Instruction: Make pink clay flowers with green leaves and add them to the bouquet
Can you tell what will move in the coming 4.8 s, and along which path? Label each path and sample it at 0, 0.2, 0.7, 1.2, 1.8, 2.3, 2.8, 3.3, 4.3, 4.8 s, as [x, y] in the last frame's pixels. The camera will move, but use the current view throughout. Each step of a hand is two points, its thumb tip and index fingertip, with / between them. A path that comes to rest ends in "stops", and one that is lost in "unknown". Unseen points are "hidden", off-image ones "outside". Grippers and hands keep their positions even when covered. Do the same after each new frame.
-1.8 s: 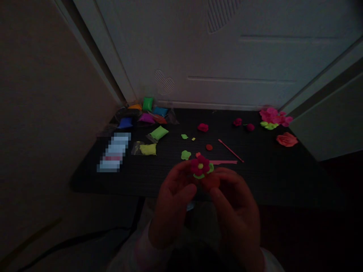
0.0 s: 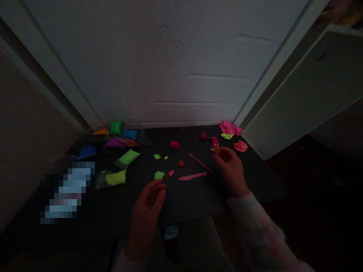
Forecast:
magenta clay flower in brown pot: [214, 145] [224, 141] stops
yellow-green clay bear: [227, 136] [227, 136] [227, 136] [227, 136] [227, 136] [227, 136] [227, 135] [229, 135] [244, 130] [241, 131]
left hand: [166, 189]/[161, 182] [163, 189]/[158, 184] [163, 192]/[161, 188] [164, 192]/[162, 189] stops
right hand: [213, 154]/[215, 151] [221, 143]/[223, 142] [222, 143]/[225, 140] [223, 143]/[226, 142] [225, 143]/[228, 140] [229, 136]/[231, 132] [228, 137]/[228, 133] [229, 138]/[230, 135] [243, 134]/[246, 130] [238, 132]/[239, 131]

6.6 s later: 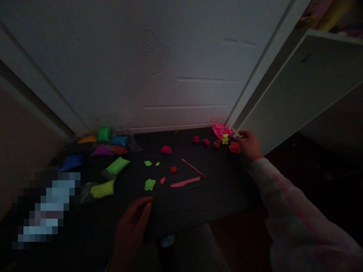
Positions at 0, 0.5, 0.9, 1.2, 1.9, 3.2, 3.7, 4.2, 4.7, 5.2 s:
flat lobed green clay piece: [150, 184] [150, 184] [150, 184] [149, 186] [152, 206] [143, 192] stops
small coral clay piece: [163, 181] [163, 181] [163, 181] [163, 181] [163, 181] [163, 208] [167, 217] [165, 239] [162, 245] [160, 245]
left hand: [151, 204]/[151, 200] [151, 204]/[151, 201] [151, 191]/[149, 178] [152, 189]/[153, 183] [152, 209]/[148, 194] [164, 209]/[167, 203] [163, 221]/[162, 215] [170, 262]/[161, 249] [158, 258]/[152, 244] [156, 254]/[151, 227]
right hand: [233, 136]/[235, 133] [202, 156]/[201, 158] [192, 191]/[190, 195] [192, 192]/[189, 194] [165, 204]/[162, 198] [163, 211]/[161, 212] [169, 222]/[162, 227] [168, 250]/[164, 248] [168, 263]/[161, 241] [164, 263]/[154, 246]

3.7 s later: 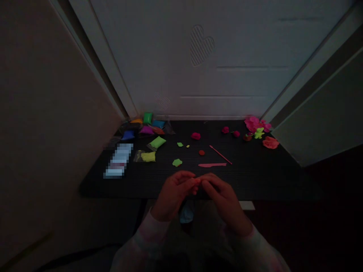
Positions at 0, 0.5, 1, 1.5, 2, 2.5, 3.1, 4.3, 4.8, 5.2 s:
small coral clay piece: [198, 181] [200, 189] [197, 192] [195, 192] [200, 195] [200, 195] [185, 187] [194, 204] [186, 194] [183, 174]
left hand: [197, 180]/[194, 177] [206, 198]/[200, 188] [197, 193]/[194, 184] [196, 191]/[191, 177] [199, 196]/[200, 180] [200, 197]/[200, 186] [189, 189]/[190, 179] [186, 194]/[196, 210] [194, 197]/[194, 197] [186, 170]/[187, 170]
right hand: [201, 181]/[195, 184] [202, 194]/[201, 191] [202, 202]/[199, 185] [199, 201]/[194, 187] [205, 199]/[196, 196] [201, 200]/[202, 196] [197, 204]/[187, 185] [194, 207]/[186, 199] [189, 195]/[187, 195] [197, 177]/[194, 167]

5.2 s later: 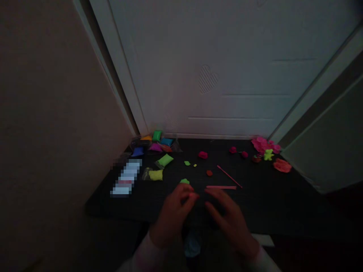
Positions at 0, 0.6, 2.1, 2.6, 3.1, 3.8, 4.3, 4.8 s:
small coral clay piece: [193, 196] [196, 170] hidden hidden [198, 169] stops
magenta clay lump: [203, 155] [202, 153] [192, 156] [189, 157] [184, 155] [194, 152] [195, 158] [195, 158]
left hand: [196, 192]/[197, 191] [199, 172]/[199, 171] [194, 157]/[196, 154] [195, 159]/[193, 158] [187, 154]/[187, 151] [197, 153]/[196, 150] [198, 151]/[199, 147] [200, 155]/[199, 154]
right hand: [207, 201]/[203, 189] [202, 155]/[203, 154] [195, 161]/[193, 157] [194, 160]/[194, 159] [209, 148]/[206, 145] [205, 150]/[208, 152] [202, 153]/[201, 149] [199, 157]/[199, 157]

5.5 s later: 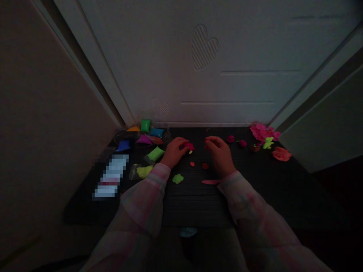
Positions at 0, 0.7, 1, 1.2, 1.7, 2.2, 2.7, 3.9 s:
magenta clay lump: [188, 146] [189, 139] [196, 139] [195, 140] [188, 142] [185, 143] [180, 140] [185, 145]
small green clay leaf: hidden [188, 146] [198, 148] [197, 150] [193, 147] [191, 147] [194, 148] [192, 157]
tiny yellow clay bit: [191, 152] [191, 142] [200, 140] [200, 141] [200, 143] hidden hidden [198, 154]
left hand: [188, 148]/[191, 143] [189, 140]/[187, 136] [193, 142]/[194, 140] [193, 143]/[191, 132] [193, 144]/[190, 141] [188, 140]/[188, 140] [182, 137]/[183, 136] [192, 149]/[192, 142]
right hand: [205, 141]/[205, 140] [203, 142]/[202, 144] [200, 141]/[196, 142] [199, 142]/[195, 144] [199, 145]/[197, 146] [194, 151]/[194, 145] [194, 151]/[193, 148] [199, 145]/[197, 143]

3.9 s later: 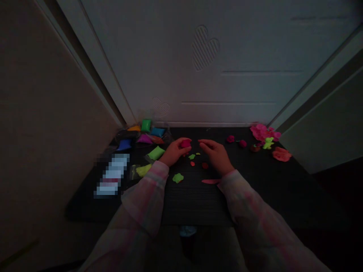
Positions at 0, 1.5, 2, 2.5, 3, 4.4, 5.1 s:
left hand: [192, 148]/[192, 142] [193, 152]/[195, 149] [187, 148]/[187, 141] stops
right hand: [199, 145]/[197, 143] [197, 148]/[196, 147] [207, 137]/[208, 139] [206, 139]/[207, 137] [212, 135]/[210, 140] [204, 141]/[202, 139] [209, 137]/[210, 149]

